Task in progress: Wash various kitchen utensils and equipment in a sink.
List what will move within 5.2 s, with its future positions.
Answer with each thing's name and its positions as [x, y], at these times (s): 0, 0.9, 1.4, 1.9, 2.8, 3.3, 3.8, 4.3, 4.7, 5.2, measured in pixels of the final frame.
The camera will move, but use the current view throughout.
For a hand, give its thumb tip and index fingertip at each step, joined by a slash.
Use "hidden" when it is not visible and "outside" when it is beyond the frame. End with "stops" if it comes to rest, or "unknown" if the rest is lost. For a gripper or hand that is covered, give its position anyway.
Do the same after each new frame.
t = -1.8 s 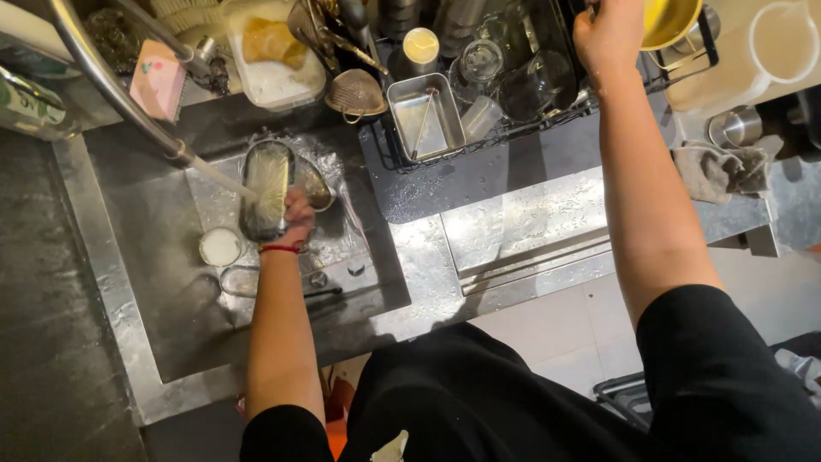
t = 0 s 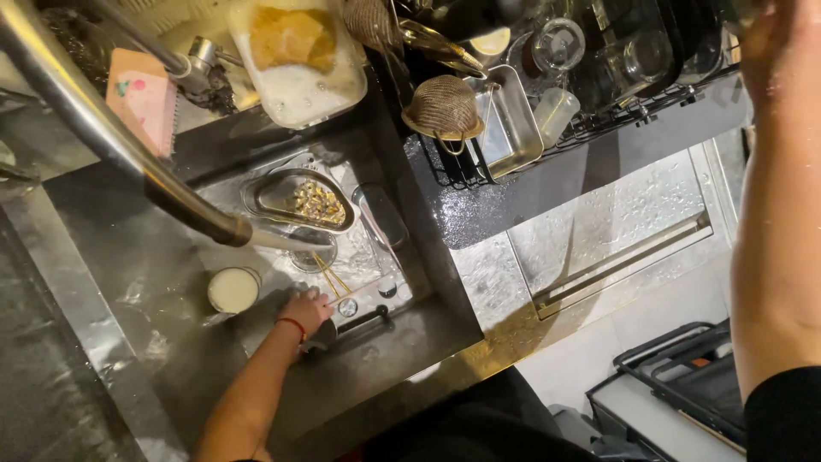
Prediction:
oval steel tray: [316, 331] [271, 222] [293, 240] [255, 270] [426, 321] [608, 163] outside [645, 24] [645, 24] hidden
oval steel tray: [381, 216] hidden hidden hidden hidden [359, 216] [332, 230] [334, 244] [312, 256] [300, 223]
left hand: [323, 315]/[326, 315] [276, 229]/[271, 227] [268, 215]/[284, 209] [252, 263]/[212, 257] [387, 271]/[394, 263] [377, 250]/[374, 253] [344, 225]/[333, 215] [338, 253]/[332, 228] [326, 252]/[308, 225] [309, 237]/[280, 224]
right hand: [780, 16]/outside [272, 242]/[285, 243] [312, 287]/[314, 245] [260, 245]/[258, 229] [456, 337]/[453, 322] [659, 209]/[648, 192] [752, 7]/outside [622, 209]/[639, 183] [342, 321]/[348, 281] [326, 242]/[323, 244]

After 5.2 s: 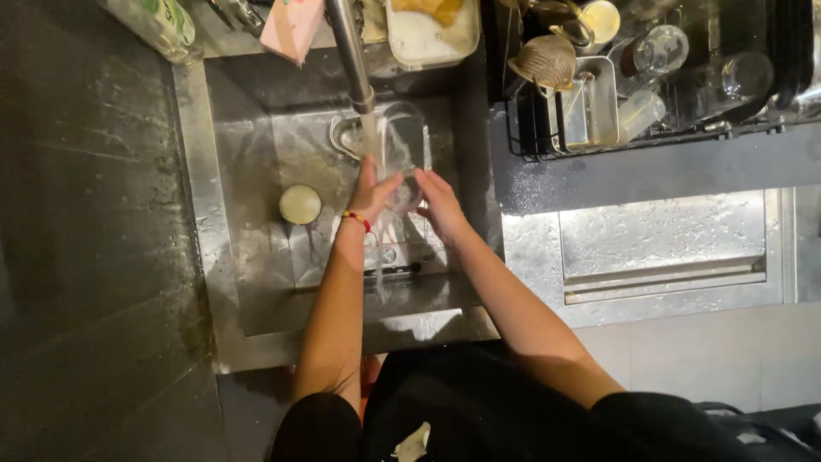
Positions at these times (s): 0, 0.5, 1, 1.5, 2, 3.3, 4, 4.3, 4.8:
oval steel tray: [402, 157] [366, 171] [379, 185] [403, 150] [409, 230] [390, 228] [373, 240] [372, 232] [399, 251]
yellow sponge: [430, 9] [430, 9] [430, 9] [429, 41] [428, 70] hidden [424, 234] [360, 254] [382, 208]
left hand: [399, 177]/[379, 158] [361, 200]/[344, 204] [350, 189]/[364, 188] [398, 154]/[402, 149] [416, 244]/[421, 221] [387, 225]/[416, 219] [343, 226]/[366, 217] [339, 232]/[377, 218] [363, 225]/[398, 211]
right hand: [418, 180]/[413, 182] [392, 177]/[393, 176] [401, 206]/[395, 194] unknown

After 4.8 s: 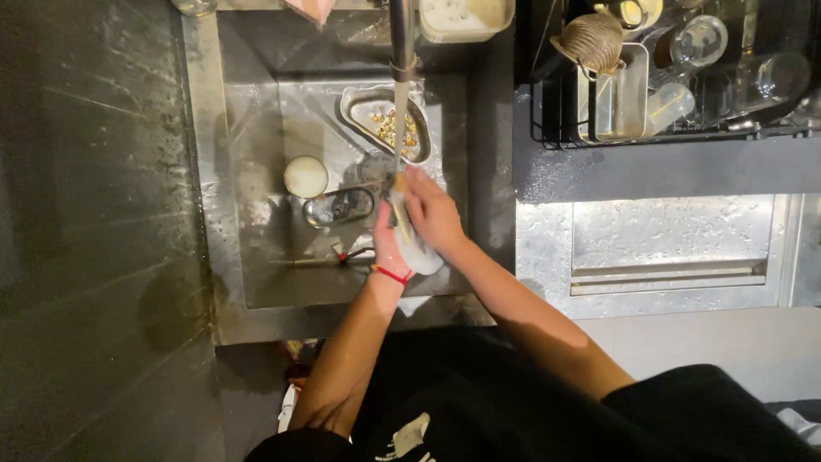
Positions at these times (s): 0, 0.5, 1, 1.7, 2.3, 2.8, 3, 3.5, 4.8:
oval steel tray: [413, 234] [350, 161] [390, 118] [381, 125] [378, 129] [411, 171] [444, 239] outside outside
oval steel tray: [340, 208] [340, 208] [340, 208] [340, 208] [334, 206] [343, 206] [397, 203] [454, 151] [389, 137]
yellow sponge: [400, 187] [426, 97] outside stops
left hand: [378, 203]/[415, 191] [319, 156]/[350, 132] [379, 120]/[401, 98] [376, 147]/[380, 154] [361, 223]/[350, 185] [359, 222]/[354, 187] [394, 231]/[388, 181] [404, 113]/[404, 121] [344, 144]/[345, 137]
right hand: [406, 206]/[399, 185] [442, 108]/[439, 90] [386, 83]/[391, 61] [393, 100]/[393, 86] [388, 130]/[397, 133] [442, 222]/[439, 202] [494, 261]/[494, 252] outside [458, 164]/[458, 137]

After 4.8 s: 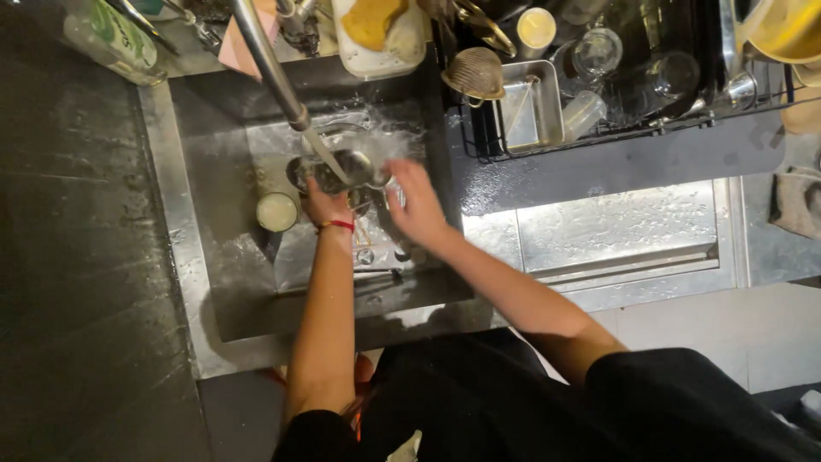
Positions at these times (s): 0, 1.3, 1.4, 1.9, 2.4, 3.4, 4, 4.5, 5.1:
oval steel tray: [331, 171] [359, 239] [361, 243] [324, 242] [305, 238] [309, 222] [308, 241] [324, 182] [314, 126]
yellow sponge: [373, 21] [349, 216] [350, 229] [359, 252] [321, 241] [329, 238] [333, 250] hidden hidden
left hand: [309, 176]/[311, 169] [331, 208]/[375, 204] [330, 212]/[370, 210] [294, 228]/[324, 219] [279, 226]/[319, 210] [295, 230]/[336, 207] [276, 238]/[310, 208] [306, 185]/[337, 159] [336, 145]/[311, 135]
right hand: [391, 190]/[387, 167] [359, 223]/[351, 199] [361, 234]/[347, 219] [345, 257]/[356, 257] [315, 250]/[312, 240] [326, 257]/[320, 234] [340, 261]/[325, 251] unknown

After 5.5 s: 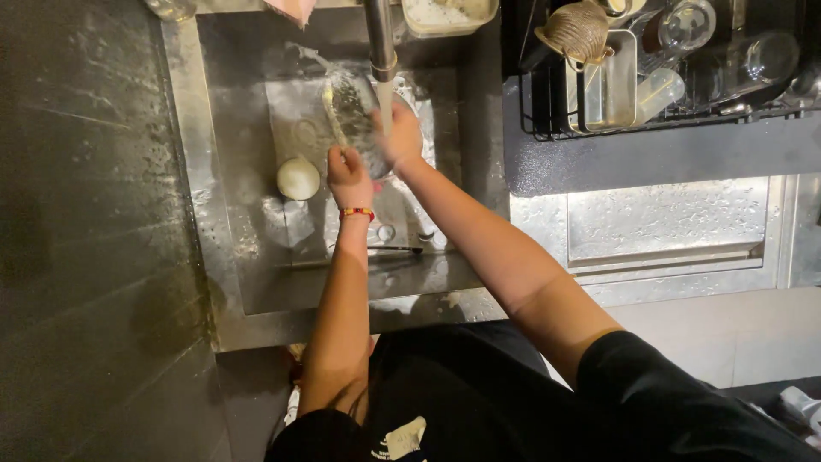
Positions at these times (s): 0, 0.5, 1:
oval steel tray: [355, 122] [353, 136] [499, 247]
left hand: [348, 146]/[347, 154] [350, 127]/[349, 124] [387, 112]/[384, 121]
right hand: [373, 106]/[374, 108] [386, 169]/[395, 172] [540, 250]/[533, 243]

